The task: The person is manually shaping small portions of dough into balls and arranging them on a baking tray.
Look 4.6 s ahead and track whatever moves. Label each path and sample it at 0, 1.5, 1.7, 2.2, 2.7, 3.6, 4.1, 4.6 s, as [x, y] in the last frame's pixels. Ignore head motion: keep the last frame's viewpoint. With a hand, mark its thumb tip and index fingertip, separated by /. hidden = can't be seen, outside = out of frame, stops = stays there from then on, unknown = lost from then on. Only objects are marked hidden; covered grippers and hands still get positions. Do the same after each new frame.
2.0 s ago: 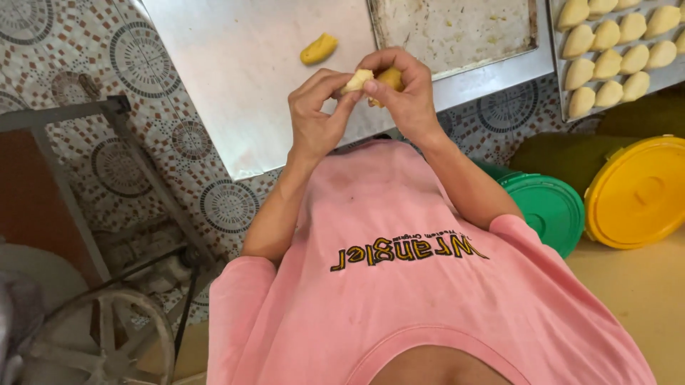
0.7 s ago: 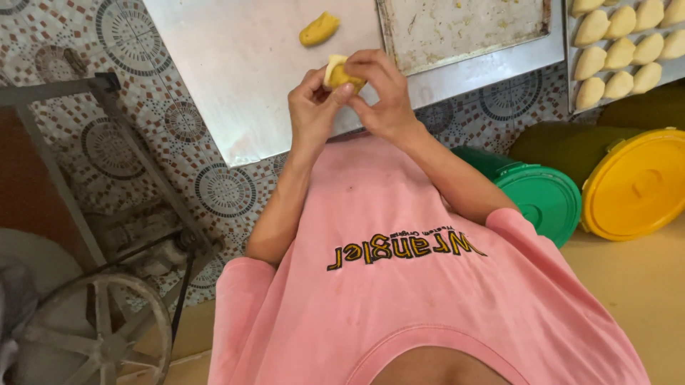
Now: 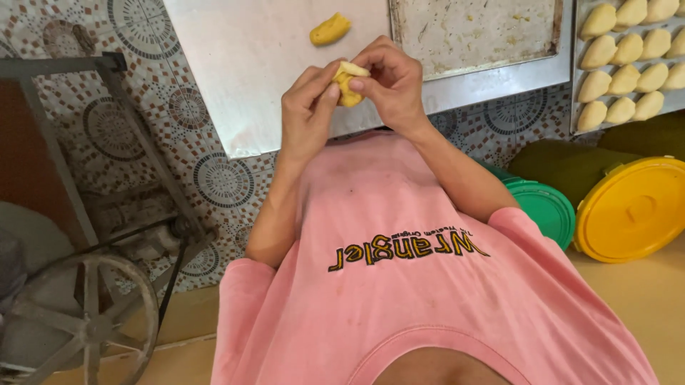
pale dough piece: [352, 71] [242, 108] [283, 75] [259, 77] hidden hidden [479, 80] [556, 87]
yellow filling ball: [347, 90] [253, 107] hidden hidden hidden hidden hidden hidden
yellow filling piece: [330, 29] [330, 29] [330, 29] [330, 29] [330, 29] [330, 29] [325, 21] [317, 46]
left hand: [336, 86]/[341, 64] [275, 100]/[239, 54] [299, 73]/[264, 48] [275, 108]/[246, 78] [240, 130]/[229, 106] [229, 139]/[245, 120] [318, 40]/outside [317, 33]/[305, 24]
right hand: [347, 78]/[354, 67] [249, 116]/[259, 112] [291, 90]/[284, 53] [266, 79]/[269, 62] unknown

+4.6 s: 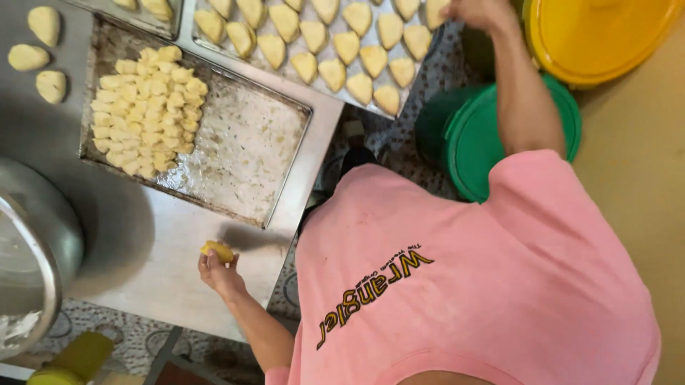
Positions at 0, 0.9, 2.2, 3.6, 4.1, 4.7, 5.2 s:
pale dough piece: [336, 140] [439, 5] stops
yellow filling piece: [218, 252] [246, 273] [191, 246] stops
yellow filling ball: hidden hidden [264, 124] hidden hidden [253, 257] [236, 279]
left hand: [211, 247]/[204, 245] [243, 286]/[227, 286] unknown

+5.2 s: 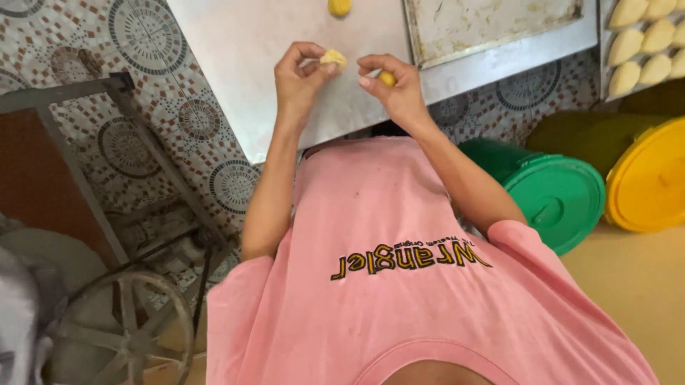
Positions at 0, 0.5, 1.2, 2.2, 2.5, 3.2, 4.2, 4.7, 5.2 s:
yellow filling ball: [386, 78] [441, 32] [419, 74] [384, 47] [360, 76] [383, 86] [364, 60] [357, 60] [353, 61]
pale dough piece: [334, 60] [406, 47] [364, 67] [348, 63] [345, 64] [385, 69] [368, 51] [357, 46] [353, 49]
left hand: [336, 67]/[322, 55] [412, 54]/[397, 51] [372, 74]/[362, 61] [335, 57]/[345, 59] [355, 78]/[348, 60] [372, 78]/[374, 63] [359, 72]/[348, 49] [339, 56]/[334, 39] [325, 33]/[354, 13]
right hand: [360, 79]/[360, 64] [421, 34]/[406, 23] [379, 88]/[388, 28] [379, 62]/[384, 22] [366, 103]/[362, 62] [385, 75]/[384, 67] [374, 73]/[370, 32] [357, 61]/[355, 36] [342, 78]/[348, 36]

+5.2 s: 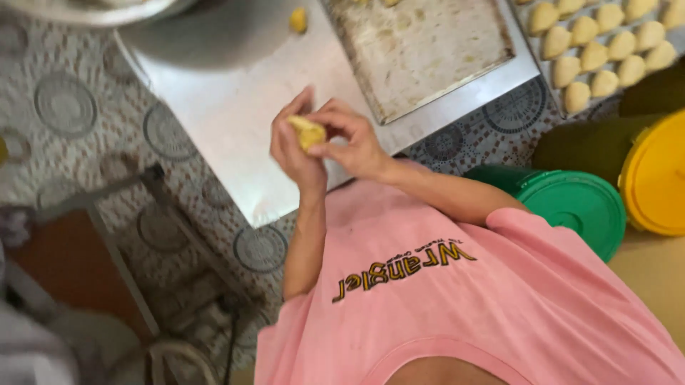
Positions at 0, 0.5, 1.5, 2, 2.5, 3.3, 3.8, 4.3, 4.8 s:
pale dough piece: [306, 129] [300, 145] [319, 124] [323, 132] [326, 140] [323, 140] [571, 77] [638, 63] [645, 59]
baking tray of pale shaped pastries: [599, 37] [599, 37] [599, 37] [599, 37] [599, 37] [599, 37] [599, 37] [599, 37] outside
left hand: [280, 124]/[302, 104] [296, 132]/[303, 121] [335, 131]/[293, 120] [284, 171]/[252, 149] [317, 156]/[291, 131] [286, 201]/[280, 183] [425, 139]/[412, 119] [519, 94]/[499, 82] [531, 104]/[520, 97]
right hand: [306, 151]/[306, 118] [316, 142]/[304, 130] [351, 134]/[333, 98] [282, 141]/[277, 106] [297, 116]/[291, 107] [320, 147]/[312, 115] [553, 92]/[577, 67] [645, 63]/[658, 66] [661, 15]/[655, 33]

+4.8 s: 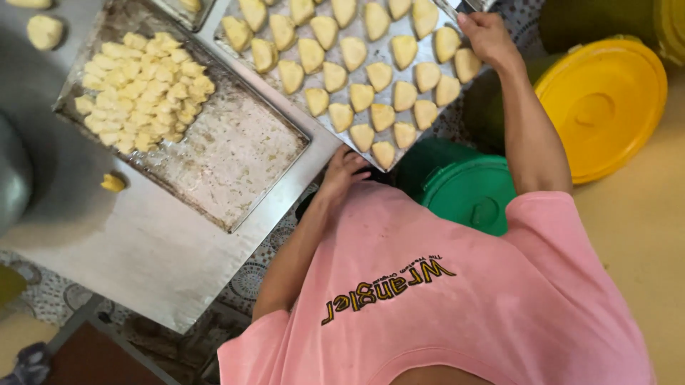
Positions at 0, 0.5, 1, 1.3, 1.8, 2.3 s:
pale dough piece: [447, 91] [456, 131] [418, 242] [438, 249] [472, 245] hidden
pale dough piece: [467, 64] [485, 101] [431, 240] [444, 259] [475, 255] hidden
baking tray of pale shaped pastries: [353, 48] [359, 68] [434, 142] [481, 184] [507, 200] [640, 135]
left hand: [362, 159]/[358, 148] [368, 182]/[360, 159] [345, 198]/[354, 180] [403, 199]/[417, 189] [429, 215]/[426, 210] [568, 29]/[569, 33]
right hand: [462, 18]/[467, 35] [492, 42]/[485, 62] [479, 223]/[462, 218] [484, 259]/[469, 250] [500, 258]/[497, 267] [564, 111]/[568, 106]

